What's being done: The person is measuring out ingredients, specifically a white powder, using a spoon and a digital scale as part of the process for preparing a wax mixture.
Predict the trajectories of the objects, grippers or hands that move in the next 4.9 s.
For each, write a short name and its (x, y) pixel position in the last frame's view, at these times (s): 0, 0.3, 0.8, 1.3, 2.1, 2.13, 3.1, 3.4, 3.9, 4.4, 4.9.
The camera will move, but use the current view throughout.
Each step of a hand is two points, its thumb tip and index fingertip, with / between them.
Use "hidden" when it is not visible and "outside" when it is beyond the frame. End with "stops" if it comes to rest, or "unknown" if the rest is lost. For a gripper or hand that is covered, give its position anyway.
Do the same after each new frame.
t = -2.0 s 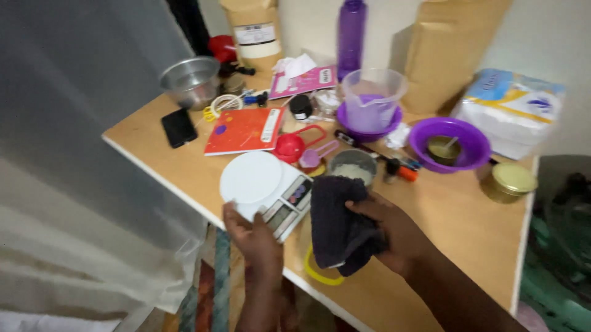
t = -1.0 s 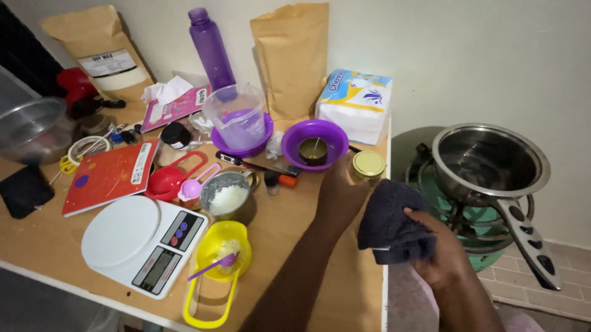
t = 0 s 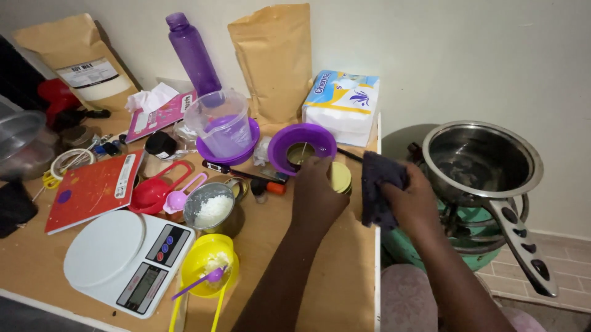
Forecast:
dark navy cloth: (380, 189) (335, 177) (306, 231) (298, 213) (319, 252) (316, 260) (405, 246) (400, 250) (395, 230) (301, 206) (284, 284)
gold tin with lid: (338, 178) (317, 201) (296, 269) (258, 278) (257, 266) (259, 264) (370, 174) (369, 161) (356, 167) stops
left hand: (345, 194)/(336, 169) (325, 216)/(313, 187) (298, 291)/(293, 240) (273, 301)/(250, 247) (273, 285)/(246, 231) (274, 281)/(248, 229) (373, 188)/(362, 173) (361, 183)/(363, 165) (347, 252)/(340, 235) outside/(263, 320) (182, 319)/(148, 301)
right hand: (379, 182)/(389, 163) (335, 190)/(332, 166) (309, 242)/(302, 213) (315, 236)/(292, 209) (332, 271)/(315, 237) (329, 275)/(309, 246) (411, 228)/(397, 224) (404, 230)/(394, 228) (392, 228)/(397, 205) (318, 225)/(304, 202) (310, 280)/(272, 273)

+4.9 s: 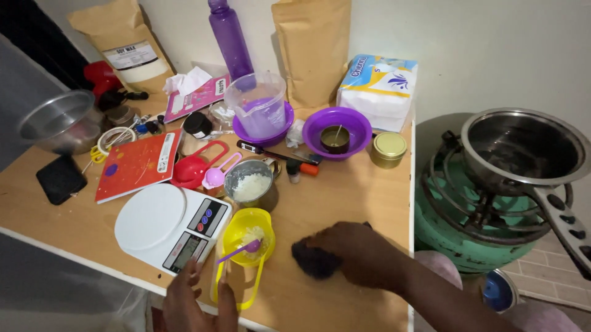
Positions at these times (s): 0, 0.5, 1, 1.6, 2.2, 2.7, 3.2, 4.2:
dark navy cloth: (317, 257) (373, 218) (332, 260) (271, 248) (352, 261) (337, 273) (314, 255) (333, 270)
yellow measuring cup: (248, 238) (254, 240) (244, 235) (211, 240) (310, 210) (348, 180) (348, 167) (365, 192)
purple measuring spoon: (243, 249) (246, 251) (236, 246) (202, 259) (296, 222) (335, 184) (332, 176) (352, 199)
left hand: (223, 282)/(193, 263) (232, 262)/(235, 275) (215, 262)/(230, 261) (179, 275)/(200, 274) (282, 233)/(291, 225) (316, 189)/(325, 188) (315, 177)/(321, 176) (334, 206)/(337, 215)
right hand: (343, 255)/(306, 246) (386, 235)/(371, 207) (350, 261)/(326, 245) (291, 254)/(266, 237) (367, 292)/(359, 247) (335, 279)/(322, 257) (334, 260)/(324, 251) (338, 298)/(340, 253)

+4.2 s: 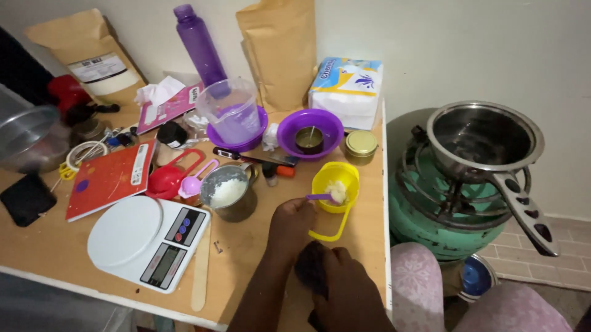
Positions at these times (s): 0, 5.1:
dark navy cloth: (312, 267) (283, 268)
left hand: (309, 205)/(312, 213) (289, 296)/(285, 266)
right hand: (318, 294)/(318, 250) (294, 302)/(302, 253)

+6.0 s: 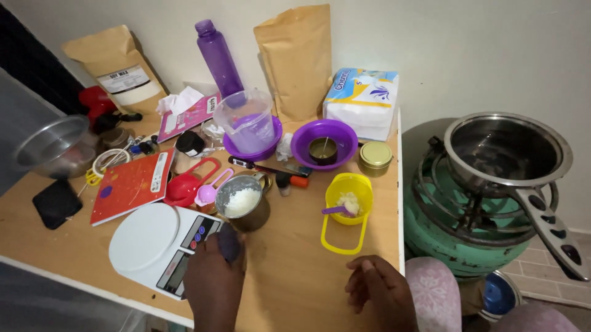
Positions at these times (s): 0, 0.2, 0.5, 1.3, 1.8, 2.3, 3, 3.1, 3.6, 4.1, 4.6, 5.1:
dark navy cloth: (228, 244) (237, 245) (218, 272) stops
yellow measuring cup: (349, 199) (349, 199) (349, 199) (349, 199) (349, 199) (351, 199) (418, 185) (417, 187) (359, 204) (338, 204) (331, 198) (331, 198)
white digital kitchen scale: (161, 246) (161, 246) (161, 246) (164, 246) (164, 238) (227, 242) (343, 250) (348, 248) (347, 255) (353, 257) (353, 258) (346, 245)
left hand: (244, 244)/(221, 245) (251, 250)/(224, 237) (233, 239)/(201, 219) (152, 268)/(154, 284) (153, 254)/(160, 253) unknown
right hand: (365, 263)/(348, 270) (369, 265)/(351, 273) (371, 268)/(354, 276) (369, 267)/(354, 275) (374, 251)/(366, 248) (364, 238)/(358, 242) (451, 236)/(435, 241) (448, 237)/(432, 242) (391, 245)/(377, 248) (372, 241)/(358, 245) (399, 238)/(384, 234) (394, 247)/(385, 232)

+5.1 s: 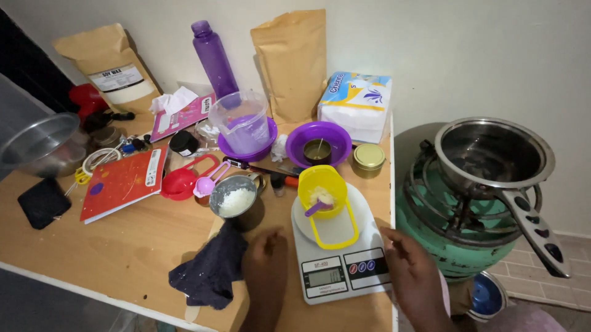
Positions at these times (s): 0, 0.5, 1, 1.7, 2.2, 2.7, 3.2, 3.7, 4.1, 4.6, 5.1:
dark navy cloth: (210, 269) (210, 269) (210, 269) (210, 269) (210, 269) (210, 269) (210, 269) (210, 269) (210, 269) (203, 256) (183, 225)
purple measuring spoon: (318, 207) (318, 207) (325, 205) (261, 188) (220, 199) (229, 203) (223, 197) (223, 200) (241, 209) (243, 204) (241, 200)
left hand: (281, 234)/(286, 235) (295, 205)/(291, 203) (321, 215)/(325, 203) (246, 212)/(244, 208) (203, 219)/(202, 214) (212, 218)/(216, 219) (215, 215)/(215, 210) (218, 218)/(220, 216) (239, 231)/(239, 231) (228, 267)/(218, 247) (196, 230)/(187, 215)
right hand: (387, 246)/(378, 232) (377, 243)/(364, 243) (360, 222)/(349, 227) (374, 226)/(363, 227) (380, 223)/(392, 204) (259, 263)/(257, 253) (244, 261)/(239, 259) (253, 249)/(249, 248) (249, 228)/(249, 247) (245, 217)/(249, 236) (240, 232)/(244, 235)

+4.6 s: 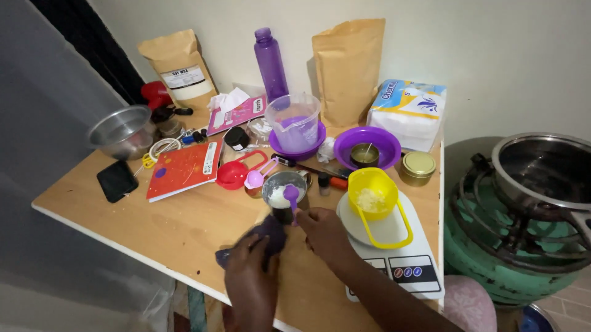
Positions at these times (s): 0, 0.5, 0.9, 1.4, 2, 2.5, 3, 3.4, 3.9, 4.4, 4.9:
dark navy cloth: (257, 242) (236, 213) (224, 222) stops
purple measuring spoon: (293, 198) (292, 195) (298, 197) (312, 226) (323, 241) (322, 255) (329, 270) (325, 265) (324, 259) (323, 257) (326, 244)
metal cup of white wax flakes: (284, 195) (284, 195) (283, 197) (290, 225) (312, 244) (312, 244) (312, 244) (312, 244) (311, 242) (309, 244) (313, 232)
left hand: (273, 257)/(266, 237) (246, 219)/(239, 204) (272, 203)/(261, 185) (283, 240)/(269, 216) (260, 194)/(253, 198) (291, 169)/(298, 176) (301, 170)/(294, 192) (310, 179)/(312, 196) (322, 201)/(318, 212) (324, 214)/(308, 218) (324, 189)/(311, 198)
right hand: (296, 211)/(298, 229) (290, 224)/(292, 228) (301, 224)/(299, 230) (329, 243)/(319, 236) (340, 265)/(337, 257) (346, 280)/(344, 272) (349, 293)/(349, 290) (351, 299)/(354, 295) (344, 280)/(342, 270) (336, 277)/(334, 255) (473, 240)/(468, 239)

